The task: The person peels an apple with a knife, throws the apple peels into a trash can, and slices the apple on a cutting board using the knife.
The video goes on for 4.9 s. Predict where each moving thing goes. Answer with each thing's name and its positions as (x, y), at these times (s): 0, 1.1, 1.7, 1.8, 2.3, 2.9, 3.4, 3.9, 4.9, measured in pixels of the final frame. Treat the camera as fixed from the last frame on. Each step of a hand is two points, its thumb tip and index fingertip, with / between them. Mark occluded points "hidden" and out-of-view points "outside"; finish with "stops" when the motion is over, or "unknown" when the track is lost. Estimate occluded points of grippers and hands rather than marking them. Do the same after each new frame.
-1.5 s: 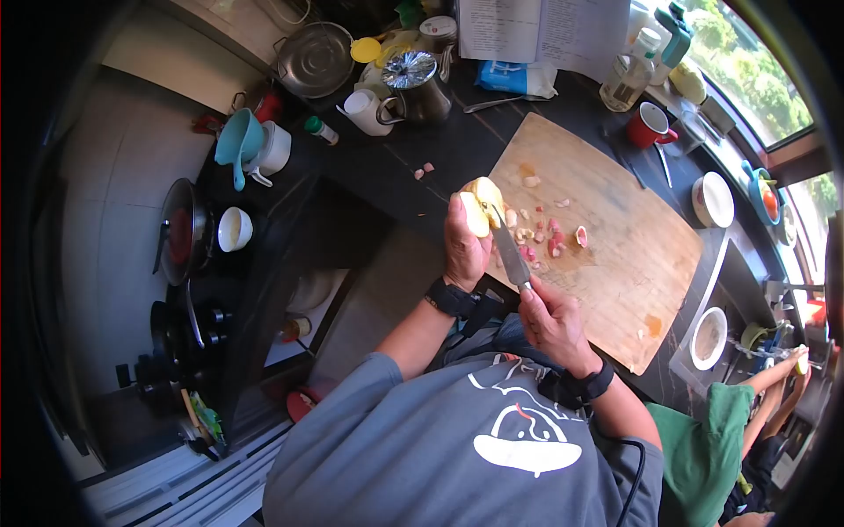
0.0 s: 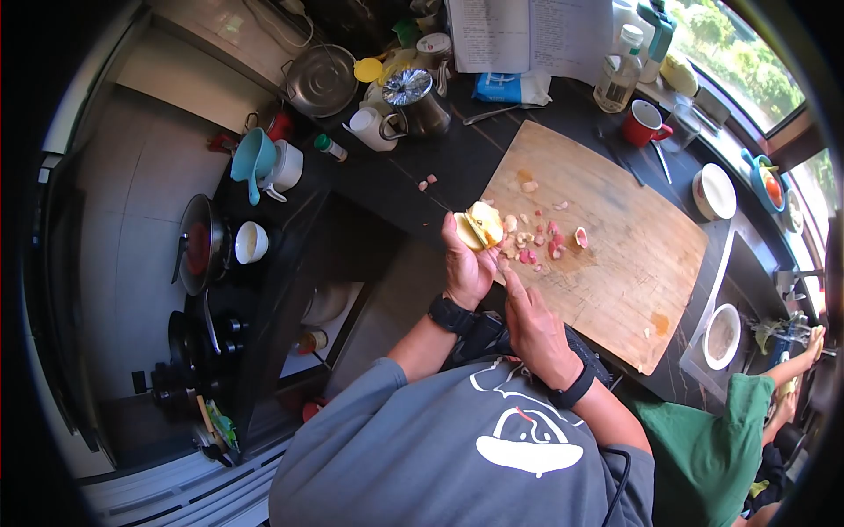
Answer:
kitchen knife with wooden handle: (505, 274) (511, 292) (499, 281) (500, 279) (515, 272) (512, 277) (522, 273) (538, 286) (527, 278)
left hand: (440, 215)/(486, 209) (455, 227)/(479, 211) (449, 219)/(467, 207) (446, 218)/(466, 206) (454, 214)/(477, 199) (461, 214)/(481, 204) (449, 213)/(479, 204) (439, 212)/(489, 204) (461, 208)/(497, 203)
right hand: (512, 311)/(510, 270) (520, 329)/(523, 291) (505, 314)/(506, 280) (506, 312)/(507, 275) (521, 308)/(522, 270) (517, 308)/(518, 277) (525, 305)/(529, 268) (543, 308)/(540, 287) (531, 294)/(524, 273)

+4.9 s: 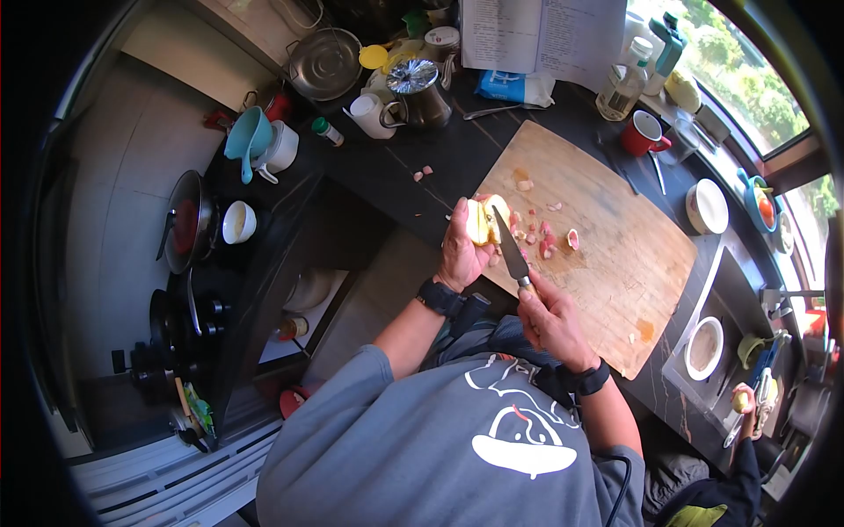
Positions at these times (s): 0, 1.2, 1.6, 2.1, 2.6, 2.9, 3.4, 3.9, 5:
kitchen knife with wooden handle: (520, 274) (511, 270) (510, 266) (515, 276) (544, 276) (536, 285) (534, 294) (522, 288) (519, 287)
peeled, cut apple: (487, 220) (487, 216) (485, 213) (486, 229) (483, 231) (495, 226) (505, 227) (500, 222) (507, 232)
left hand: (458, 199)/(494, 197) (463, 200)/(490, 194) (453, 198)/(486, 190) (486, 215)/(486, 206) (457, 199)/(496, 215) (462, 208)/(498, 200) (470, 209)/(511, 201) (476, 213)/(498, 197) (480, 218)/(505, 206)
right hand: (523, 290)/(516, 269) (517, 284)/(507, 269) (523, 279)/(507, 266) (538, 278)/(506, 270) (549, 300)/(537, 279) (544, 311)/(548, 277) (547, 313)/(534, 291) (538, 300)/(516, 286) (517, 314)/(522, 282)

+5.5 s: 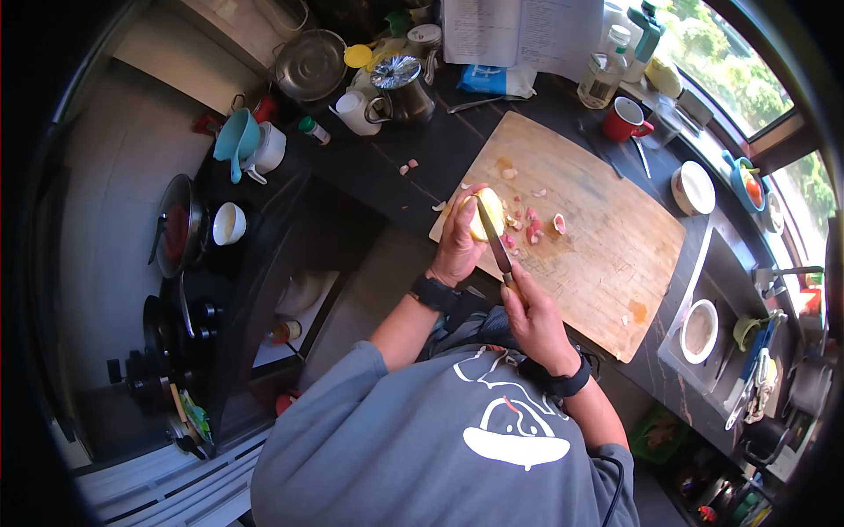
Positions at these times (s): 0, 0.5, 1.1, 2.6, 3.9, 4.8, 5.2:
kitchen knife with wooden handle: (505, 266) (501, 266) (502, 257) (508, 244) (533, 242) (637, 234) (637, 236)
peeled, cut apple: (487, 215) (485, 216) (485, 217) (487, 218) (491, 216) (452, 200) (436, 207)
left hand: (460, 197)/(481, 187) (466, 198)/(483, 187) (467, 198)/(479, 189) (471, 192)/(483, 194) (466, 193)/(484, 196) (424, 180)/(452, 185) (406, 190)/(442, 197)
right hand: (507, 292)/(512, 257) (499, 290)/(502, 255) (502, 285)/(507, 255) (508, 276)/(513, 241) (530, 259)/(537, 229) (626, 252)/(642, 233) (586, 233)/(590, 213)

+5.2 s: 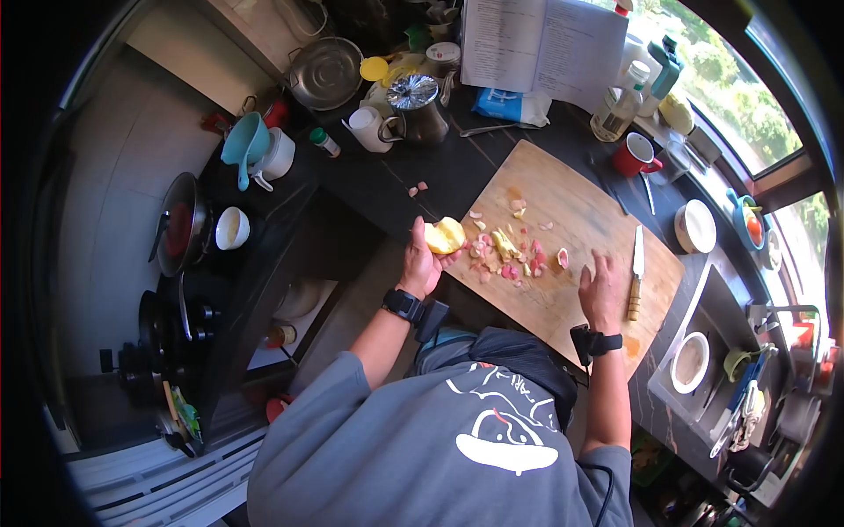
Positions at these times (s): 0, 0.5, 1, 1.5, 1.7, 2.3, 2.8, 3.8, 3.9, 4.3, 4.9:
peeled, cut apple: (444, 236) (473, 189) (522, 170) (539, 172) (530, 174) stops
left hand: (416, 217)/(450, 225) (454, 167)/(466, 176) (510, 149)/(512, 166) (530, 158)/(528, 164) (528, 159)/(522, 163) (466, 230)/(468, 226) (411, 272)/(417, 270) (389, 282)/(395, 280) (389, 282)/(395, 280) (392, 281)/(398, 279) (403, 270)/(404, 265)
right hand: (588, 270)/(594, 250) (502, 264)/(501, 239) (502, 249)/(505, 238) (505, 254)/(507, 238) (506, 253)/(511, 231) (524, 226)/(525, 200) (516, 213)/(517, 202) (517, 213)/(517, 212) (516, 212)/(517, 211) (518, 211)/(520, 209) (525, 224)/(525, 213)

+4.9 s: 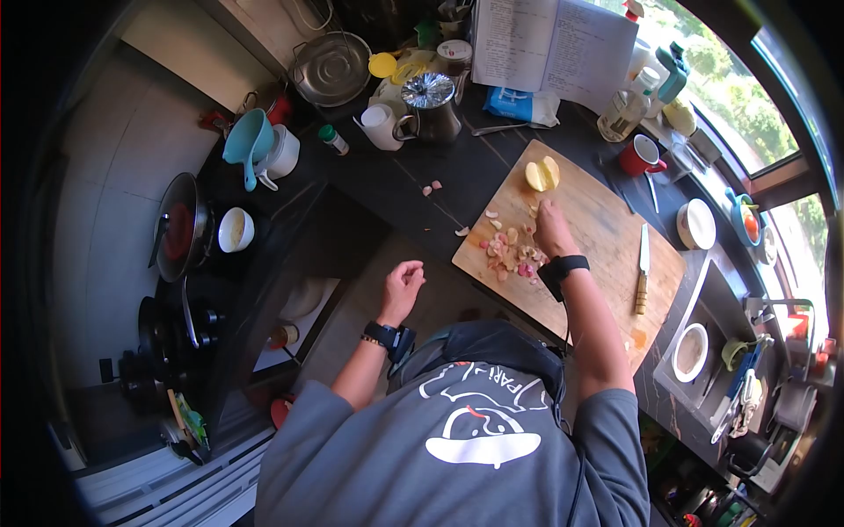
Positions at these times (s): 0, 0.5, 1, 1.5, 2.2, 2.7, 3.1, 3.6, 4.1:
bunch of apple peels and core scraps: (514, 254) (520, 252) (523, 251) (530, 256) stops
left hand: (421, 270)/(421, 265) (440, 256)/(441, 251) (431, 267)/(432, 261) (443, 247)/(432, 226) (437, 203)/(422, 180) (451, 225)/(444, 208) (443, 209)/(442, 182) (438, 199)/(440, 197) (514, 250)/(512, 241)
right hand: (539, 223)/(539, 212) (530, 243)/(536, 238) (535, 239)/(531, 227) (540, 250)/(536, 243) (547, 258)/(544, 252) (547, 261)/(544, 254) (544, 261)/(539, 250) (569, 257)/(568, 250) (550, 262)/(554, 252)

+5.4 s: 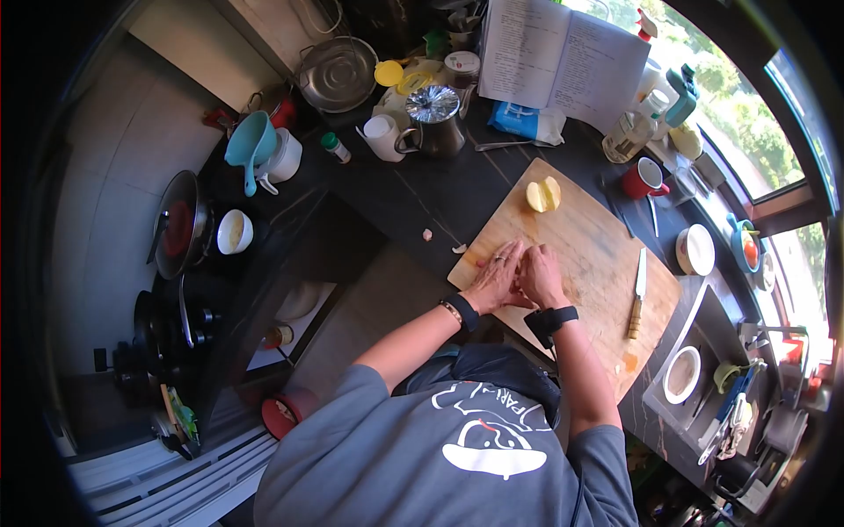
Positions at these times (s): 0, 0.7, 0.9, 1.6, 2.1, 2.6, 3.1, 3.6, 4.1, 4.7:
bunch of apple peels and core scraps: (520, 277) (514, 279) (518, 281) (510, 271) (507, 268) (537, 263) (560, 254) (570, 251) (481, 317) (249, 476)
left hand: (530, 306)/(519, 239) (507, 303)/(507, 254) (493, 301)/(483, 261) (502, 286)/(507, 263) (493, 285)/(494, 258) (383, 326)/(378, 312) (379, 432)/(371, 428) (396, 472)/(397, 473) (390, 485)/(392, 485) outside
right hand: (524, 260)/(526, 255) (516, 283)/(526, 260) (528, 312)/(554, 263) (509, 285)/(514, 257) (505, 276)/(512, 268) (528, 259)/(528, 263) (548, 251)/(544, 250) (563, 248)/(562, 244) (473, 317)/(469, 313) (248, 477)/(249, 475)

